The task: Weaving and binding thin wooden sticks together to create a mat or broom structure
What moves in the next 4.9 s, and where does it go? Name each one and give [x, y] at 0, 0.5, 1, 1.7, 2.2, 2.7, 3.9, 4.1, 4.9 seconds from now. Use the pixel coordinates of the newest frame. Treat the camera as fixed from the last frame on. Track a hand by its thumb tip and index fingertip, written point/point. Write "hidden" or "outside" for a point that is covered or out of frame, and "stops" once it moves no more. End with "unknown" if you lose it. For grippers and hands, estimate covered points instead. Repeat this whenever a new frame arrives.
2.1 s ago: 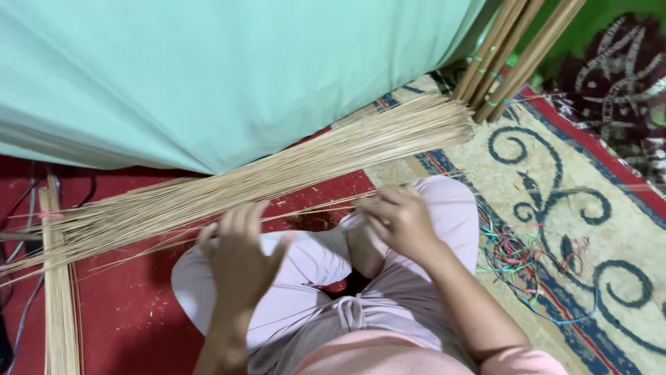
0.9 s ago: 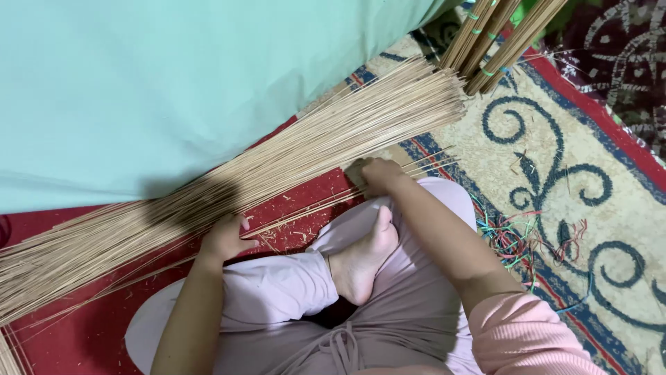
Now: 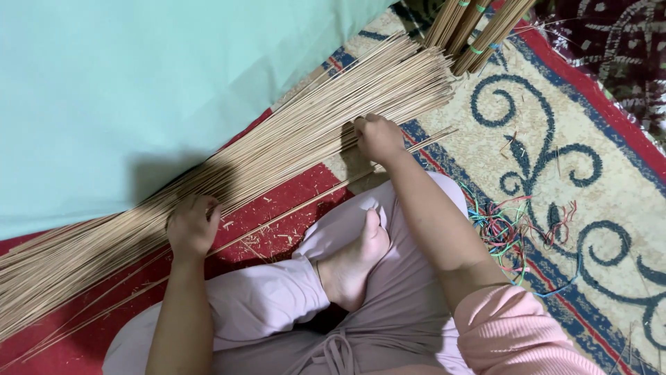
large loose pile of thin sticks: [248, 169] [257, 162] [254, 165] [253, 155] [245, 164] [217, 186] stops
single thin wooden stick: hidden hidden hidden hidden hidden [262, 183] outside outside outside
left hand: [220, 206]/[212, 204] [216, 190]/[210, 193] [238, 202]/[222, 195] [237, 195]/[220, 169] [248, 195]/[240, 193] [224, 205]/[217, 202] outside outside outside
right hand: [361, 139]/[360, 137] [338, 139]/[339, 133] [335, 132]/[338, 130] [327, 146]/[300, 123] [313, 157]/[316, 156] [321, 158]/[316, 153] [441, 295]/[432, 285] [428, 292]/[424, 289] [383, 326]/[372, 313]

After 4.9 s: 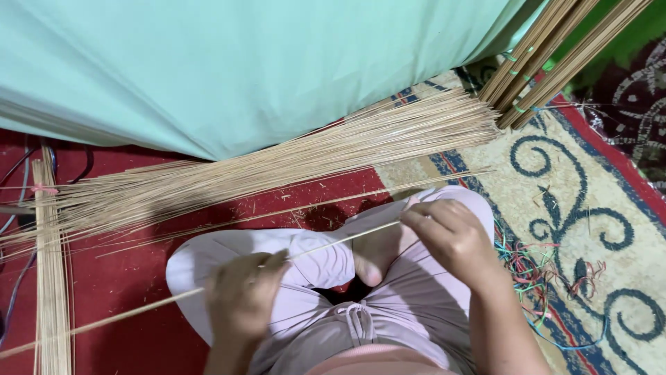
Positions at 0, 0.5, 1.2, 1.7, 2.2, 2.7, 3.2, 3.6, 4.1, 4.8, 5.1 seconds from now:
single thin wooden stick: [177, 298] [167, 333] [187, 323] [194, 317] [218, 319] [201, 310] [183, 312] [171, 293] [151, 311] [159, 326] [164, 335]
left hand: [285, 265]/[285, 255] [314, 268]/[313, 268] [330, 260]/[328, 252] [326, 253]/[322, 248] [326, 254]/[321, 250] [319, 254]/[316, 253] [326, 258]/[318, 255] [322, 268]/[319, 268] [355, 271]/[346, 276] [347, 272]/[340, 276] [345, 264]/[340, 263]
right hand: [413, 225]/[406, 216] [409, 224]/[408, 213] [418, 214]/[423, 219] [413, 218]/[419, 219] [414, 221]/[419, 222] [410, 221]/[430, 210] [412, 227]/[405, 223] [410, 236]/[408, 235] [395, 260]/[390, 260] [404, 230]/[390, 221] [383, 259]/[376, 240]

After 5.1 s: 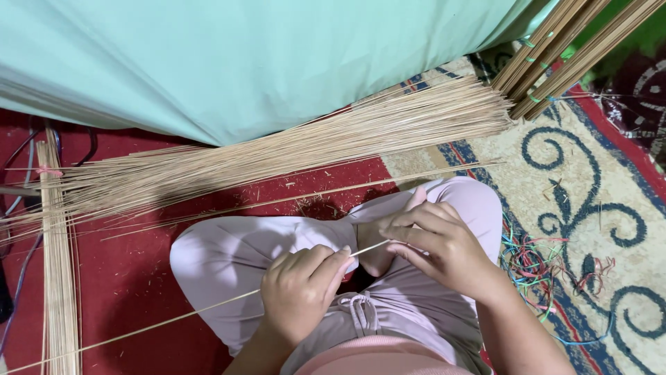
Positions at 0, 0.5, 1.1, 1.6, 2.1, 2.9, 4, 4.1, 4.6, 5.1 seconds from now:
single thin wooden stick: [166, 323] [203, 287] [296, 255] [305, 251] [305, 252] [321, 257] [345, 254] [351, 256] [351, 260] [353, 254]
left hand: [350, 256]/[345, 255] [311, 256]/[308, 257] [321, 251]/[320, 251] [296, 254]/[290, 255] [303, 252]/[294, 253] [362, 252]/[349, 262] [349, 259]/[348, 264] [350, 262]/[345, 268] [349, 263]/[341, 268] [355, 257]/[360, 247]
right hand: [389, 252]/[382, 232] [450, 219]/[442, 213] [449, 236]/[442, 223] [436, 240]/[430, 230] [439, 241]/[427, 231] [384, 259]/[377, 248] [378, 255]/[376, 246] [378, 259]/[377, 250] [371, 264]/[373, 257] [361, 254]/[366, 250]

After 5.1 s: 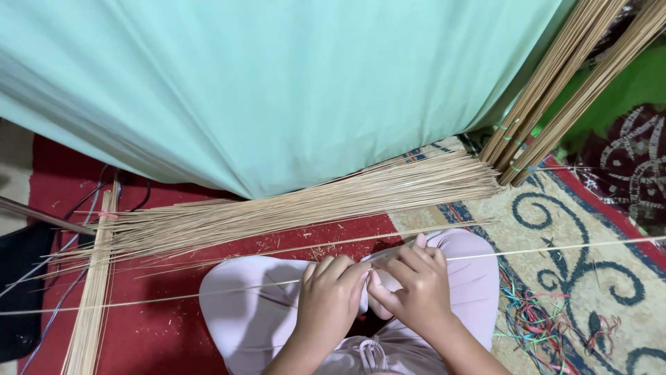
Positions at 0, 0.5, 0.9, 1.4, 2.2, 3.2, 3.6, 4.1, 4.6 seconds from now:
single thin wooden stick: [364, 271] [344, 230] [340, 230] [347, 233] [348, 235] [347, 243] [347, 241] [347, 235] [347, 230]
left hand: [366, 275]/[370, 267] [352, 231]/[351, 225] [345, 229]/[340, 229] [349, 233]/[347, 229] [352, 234]/[351, 230] [350, 243]/[339, 244] [347, 243]/[345, 241] [342, 236]/[342, 234] [342, 231]/[341, 232]
right hand: [370, 269]/[375, 267] [366, 230]/[369, 227] [355, 231]/[362, 229] [357, 233]/[359, 232] [353, 236]/[359, 238] [362, 244]/[363, 242] [356, 243]/[355, 238] [357, 235]/[358, 232] [359, 230]/[360, 230]

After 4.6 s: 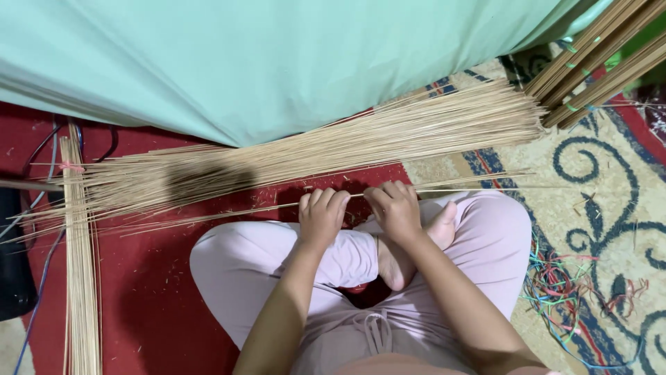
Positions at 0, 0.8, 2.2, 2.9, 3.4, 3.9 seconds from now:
single thin wooden stick: [354, 196] [357, 210] [376, 253] [375, 259] [368, 261] [364, 242]
left hand: [348, 198]/[346, 198] [342, 213]/[341, 207] [366, 255]/[366, 269] [353, 260]/[370, 260] [347, 263]/[362, 263] [312, 246]/[318, 248]
right hand: [368, 197]/[369, 196] [404, 212]/[403, 208] [415, 251]/[412, 243] [417, 255]/[413, 248] [411, 255]/[406, 249] [453, 241]/[448, 235]

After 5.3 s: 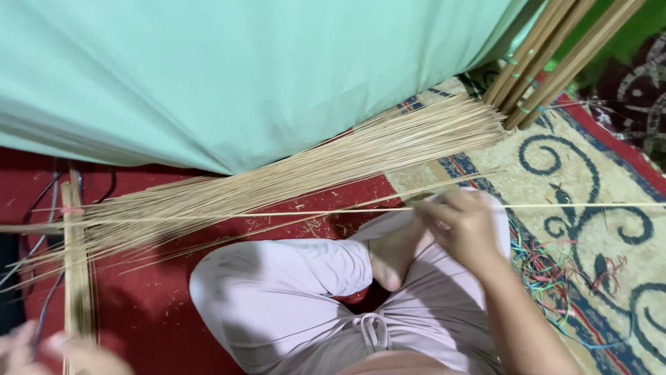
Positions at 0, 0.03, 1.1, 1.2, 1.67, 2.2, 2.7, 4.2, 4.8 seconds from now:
small bunch of thin sticks: [317, 216] [317, 216] [327, 214] [328, 214] [333, 212] [336, 209] [333, 214] stops
single thin wooden stick: [369, 210] [368, 215] [338, 213] [339, 213] [345, 210] [341, 209] [337, 215] hidden hidden
single thin wooden stick: hidden hidden hidden hidden hidden hidden hidden [335, 177] [329, 225]
right hand: [416, 218]/[411, 207] [396, 222]/[392, 210] [403, 202]/[402, 194] [404, 203]/[402, 194] [399, 198]/[401, 195] [381, 201]/[380, 197] [393, 203]/[391, 193] [393, 167]/[391, 158] [414, 205]/[400, 194]

